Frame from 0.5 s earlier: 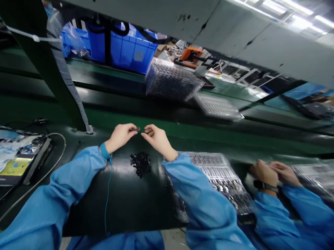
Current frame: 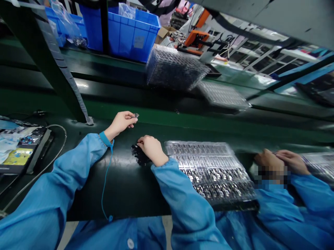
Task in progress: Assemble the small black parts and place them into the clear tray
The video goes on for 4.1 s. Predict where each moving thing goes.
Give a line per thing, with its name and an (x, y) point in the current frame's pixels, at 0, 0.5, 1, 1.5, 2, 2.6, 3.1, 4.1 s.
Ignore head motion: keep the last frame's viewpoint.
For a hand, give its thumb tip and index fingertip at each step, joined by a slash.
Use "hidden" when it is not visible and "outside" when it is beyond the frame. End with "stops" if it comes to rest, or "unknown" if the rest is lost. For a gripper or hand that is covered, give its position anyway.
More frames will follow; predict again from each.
small metal and black component: (136, 116) (136, 116) (143, 125) (149, 131) (149, 132) (147, 132) (148, 133) (151, 135)
left hand: (139, 120)/(134, 119) (139, 120)/(135, 119) (145, 128)/(142, 127) (152, 135)/(148, 132) (151, 136)/(149, 133) (149, 137)/(147, 133) (148, 137)/(148, 134) (151, 140)/(150, 135)
right hand: (139, 143)/(139, 143) (138, 146)/(138, 146) (152, 134)/(152, 132) (154, 135)/(154, 131) (153, 135)/(154, 131) (148, 137)/(149, 135) (152, 135)/(153, 134) (152, 136)/(155, 133)

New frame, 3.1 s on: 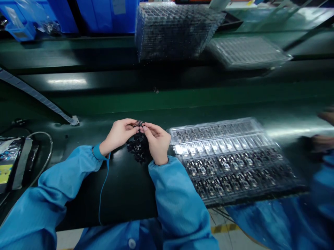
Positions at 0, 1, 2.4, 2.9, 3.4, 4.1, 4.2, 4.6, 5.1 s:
small metal and black component: (139, 124) (142, 127) (219, 171) hidden hidden hidden hidden hidden hidden
small metal and black component: hidden hidden hidden hidden (128, 85) (120, 106) (120, 108) (122, 118) (123, 115)
left hand: (140, 129)/(141, 125) (143, 133)/(142, 126) (143, 133)/(140, 125) (123, 115)/(123, 113) (121, 113)/(122, 112) (119, 103)/(121, 105) (115, 102)/(116, 104) (125, 115)/(124, 116) (127, 117)/(125, 117)
right hand: (143, 127)/(145, 124) (143, 128)/(147, 123) (221, 171)/(224, 178) (143, 120)/(143, 121) (126, 91)/(127, 88) (120, 106)/(123, 99) (126, 108)/(129, 101) (142, 135)/(140, 134) (142, 135)/(139, 137)

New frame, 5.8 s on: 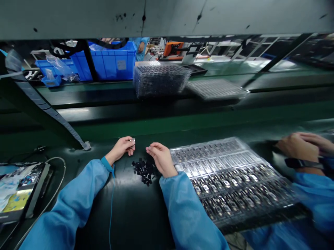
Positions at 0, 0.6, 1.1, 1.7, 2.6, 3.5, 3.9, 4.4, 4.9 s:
small metal and black component: (133, 140) (144, 146) (141, 141) (147, 146) (147, 146) (147, 148) (191, 168) (186, 172) hidden
left hand: (137, 143)/(134, 145) (146, 148)/(143, 152) (143, 144)/(142, 143) (146, 151)/(147, 148) (149, 150)/(146, 146) (152, 154)/(148, 150) (148, 151)/(146, 146) (140, 146)/(138, 143) (141, 150)/(141, 148)
right hand: (148, 148)/(151, 146) (144, 152)/(146, 146) (147, 148)/(150, 145) (148, 147)/(152, 144) (158, 143)/(154, 142) (151, 156)/(149, 156) (193, 169)/(189, 167) (192, 177)/(191, 180) (167, 176)/(166, 176)

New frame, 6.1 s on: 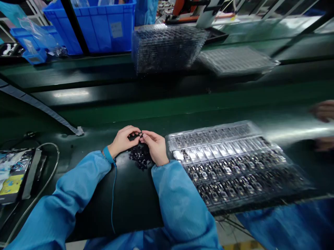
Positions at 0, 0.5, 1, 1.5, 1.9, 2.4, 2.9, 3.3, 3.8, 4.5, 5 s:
left hand: (138, 137)/(140, 133) (141, 138)/(143, 134) (147, 157)/(149, 150) (143, 155)/(144, 147) (142, 140)/(143, 138) (141, 141)/(143, 142) (141, 140)/(141, 142) (141, 140)/(141, 142) (139, 138)/(139, 138) (141, 140)/(141, 139) (142, 140)/(142, 141)
right hand: (143, 134)/(142, 131) (142, 135)/(142, 131) (154, 130)/(154, 129) (154, 131)/(152, 129) (153, 131)/(152, 129) (151, 132)/(151, 130) stops

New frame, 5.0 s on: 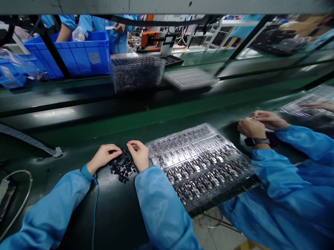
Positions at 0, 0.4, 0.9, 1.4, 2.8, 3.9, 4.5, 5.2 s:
small metal and black component: hidden hidden hidden hidden hidden (113, 109) (115, 150) (115, 150)
left hand: (121, 152)/(121, 153) (121, 152)/(121, 154) (121, 153)/(121, 155) (121, 153)/(121, 155) (112, 134)/(112, 132) (113, 109)/(112, 105) (112, 153)/(116, 147) (112, 154)/(116, 148)
right hand: (129, 144)/(128, 144) (129, 144)/(128, 144) (128, 145)/(127, 144) (128, 145)/(127, 144) (128, 144)/(127, 144) (129, 142)/(128, 141) (114, 152)/(116, 149) (115, 151)/(118, 147)

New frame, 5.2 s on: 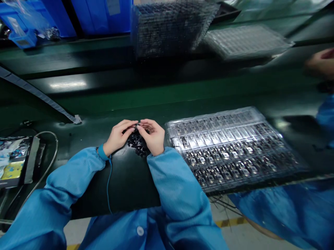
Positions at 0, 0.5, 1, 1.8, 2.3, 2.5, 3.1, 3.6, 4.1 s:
small metal and black component: (137, 124) (139, 126) (129, 122) (193, 140) hidden hidden hidden hidden hidden
left hand: (134, 128)/(138, 122) (135, 128)/(136, 121) (130, 124)/(125, 120) (133, 131)/(134, 127) (130, 130)/(132, 128) (127, 127)/(131, 125) (130, 127)/(132, 126) (138, 139)/(136, 129) (145, 139)/(144, 134)
right hand: (138, 126)/(141, 122) (144, 123)/(143, 122) (131, 126)/(131, 126) (192, 144)/(196, 151) (199, 145)/(203, 149) (161, 140)/(159, 140) (141, 125)/(141, 126) (140, 127)/(139, 127) (146, 124)/(143, 121)

